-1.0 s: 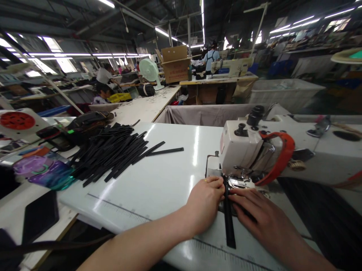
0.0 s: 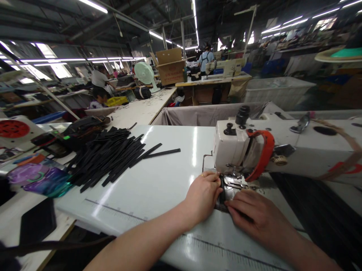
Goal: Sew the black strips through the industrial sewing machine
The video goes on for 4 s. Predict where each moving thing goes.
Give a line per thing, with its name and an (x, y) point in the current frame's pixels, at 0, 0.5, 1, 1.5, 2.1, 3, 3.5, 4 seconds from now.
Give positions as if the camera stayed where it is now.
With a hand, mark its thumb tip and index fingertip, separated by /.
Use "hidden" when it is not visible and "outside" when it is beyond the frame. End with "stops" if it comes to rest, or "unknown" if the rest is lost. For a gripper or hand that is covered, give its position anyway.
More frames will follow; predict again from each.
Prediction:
black fabric strip: (222, 192) (221, 182) (221, 181) (221, 180) (221, 180) (208, 163) (197, 161) (180, 157)
left hand: (222, 189)/(223, 190) (222, 187)/(223, 191) (222, 187)/(222, 184) (222, 187)/(222, 182) (222, 188)/(222, 185) (204, 176)/(206, 167) (192, 178)/(186, 180) (175, 159)/(181, 154)
right hand: (233, 206)/(227, 207) (234, 197)/(225, 188) (234, 196)/(224, 188) (235, 197)/(225, 188) (235, 197)/(224, 189) (234, 199)/(225, 188) (234, 200)/(226, 190) unknown

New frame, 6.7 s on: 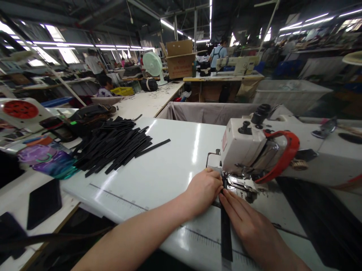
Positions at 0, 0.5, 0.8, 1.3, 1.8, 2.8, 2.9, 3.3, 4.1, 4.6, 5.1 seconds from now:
black fabric strip: (226, 226) (225, 225) (226, 224) (226, 227) (226, 227) (227, 200) (227, 197) (225, 184) (224, 182) (203, 160) (221, 204)
left hand: (225, 186)/(220, 192) (225, 188)/(219, 193) (223, 187)/(218, 194) (223, 187)/(219, 193) (222, 186)/(220, 193) (222, 182)/(223, 190) (222, 183)/(223, 189) (222, 184)/(224, 191) (220, 177)/(221, 183) (208, 162)/(206, 163) (224, 191)/(222, 194)
right hand: (241, 214)/(221, 197) (242, 213)/(221, 197) (240, 212)/(222, 197) (241, 215)/(223, 199) (240, 212)/(222, 197) (238, 211)/(228, 216) (239, 209)/(229, 214) (240, 200)/(226, 193) (241, 197)/(227, 188) (239, 202)/(226, 195) (237, 204)/(226, 196)

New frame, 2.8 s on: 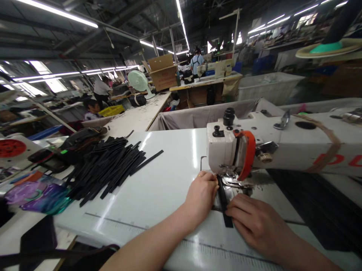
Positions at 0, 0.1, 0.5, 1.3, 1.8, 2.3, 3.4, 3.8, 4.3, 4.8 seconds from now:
black fabric strip: (223, 202) (223, 198) (220, 186) (219, 184) (196, 165) (219, 208) (223, 204) (221, 192) (219, 183) (219, 181)
left hand: (217, 185)/(220, 192) (217, 185)/(219, 192) (218, 186)/(221, 193) (214, 180)/(217, 185) (201, 166)/(200, 168) (220, 193)/(219, 197) (221, 188)/(220, 195) (221, 189)/(221, 194) (221, 188)/(221, 193) (221, 188)/(222, 186)
right hand: (234, 211)/(226, 218) (235, 208)/(227, 217) (236, 199)/(222, 194) (236, 196)/(222, 189) (235, 202)/(222, 197) (233, 204)/(222, 198) (234, 208)/(225, 207) (232, 205)/(224, 206) (231, 199)/(222, 192) (232, 200)/(222, 192)

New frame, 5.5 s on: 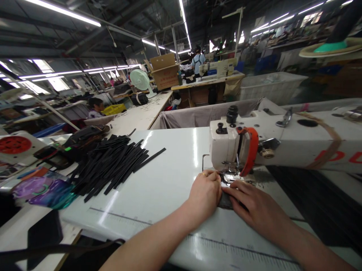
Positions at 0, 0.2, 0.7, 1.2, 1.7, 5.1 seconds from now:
black fabric strip: (221, 178) (221, 177) (221, 176) (206, 160) (198, 167) (156, 156)
left hand: (222, 183)/(222, 184) (222, 183)/(221, 188) (222, 183)/(220, 186) (210, 168)/(212, 171) (210, 176)/(210, 176) (158, 166)/(163, 160)
right hand: (233, 196)/(224, 190) (233, 196)/(223, 190) (232, 195)/(223, 190) (233, 197)/(224, 190) (229, 207)/(220, 200) unknown

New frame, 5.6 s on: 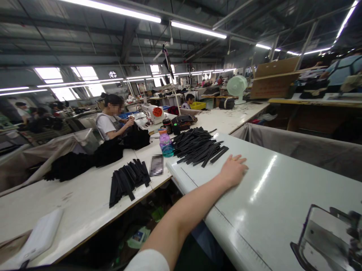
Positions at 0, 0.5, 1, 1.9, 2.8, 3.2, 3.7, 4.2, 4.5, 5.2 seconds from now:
black fabric strip: hidden hidden outside outside outside outside outside outside outside (356, 266)
left hand: (244, 171)/(248, 171) (320, 224)/(320, 228) outside outside outside (355, 270)/outside (354, 270)/outside (349, 267)/outside (349, 268)/outside outside

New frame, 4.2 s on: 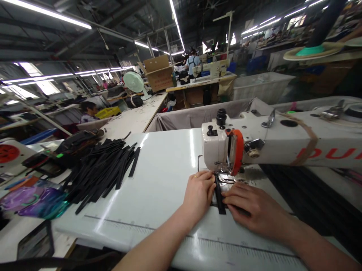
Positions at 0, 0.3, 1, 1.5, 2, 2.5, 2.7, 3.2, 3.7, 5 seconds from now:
black fabric strip: (219, 194) (218, 188) (216, 179) (216, 178) (216, 178) (217, 178) (217, 177) (213, 175) (213, 212) (223, 216)
left hand: (215, 184)/(219, 185) (215, 184)/(218, 186) (217, 185)/(220, 184) (216, 185)/(219, 181) (216, 184)/(218, 181) (215, 184)/(217, 184) (215, 185)/(218, 185) (207, 170)/(209, 172) (214, 188)/(217, 190) (217, 187)/(220, 191)
right hand: (230, 202)/(223, 203) (228, 199)/(221, 200) (229, 189)/(220, 184) (229, 190)/(220, 185) (229, 190)/(221, 185) (230, 190)/(220, 184) (229, 191)/(220, 184) (230, 191)/(221, 184) (227, 193)/(219, 185) (230, 193)/(220, 186)

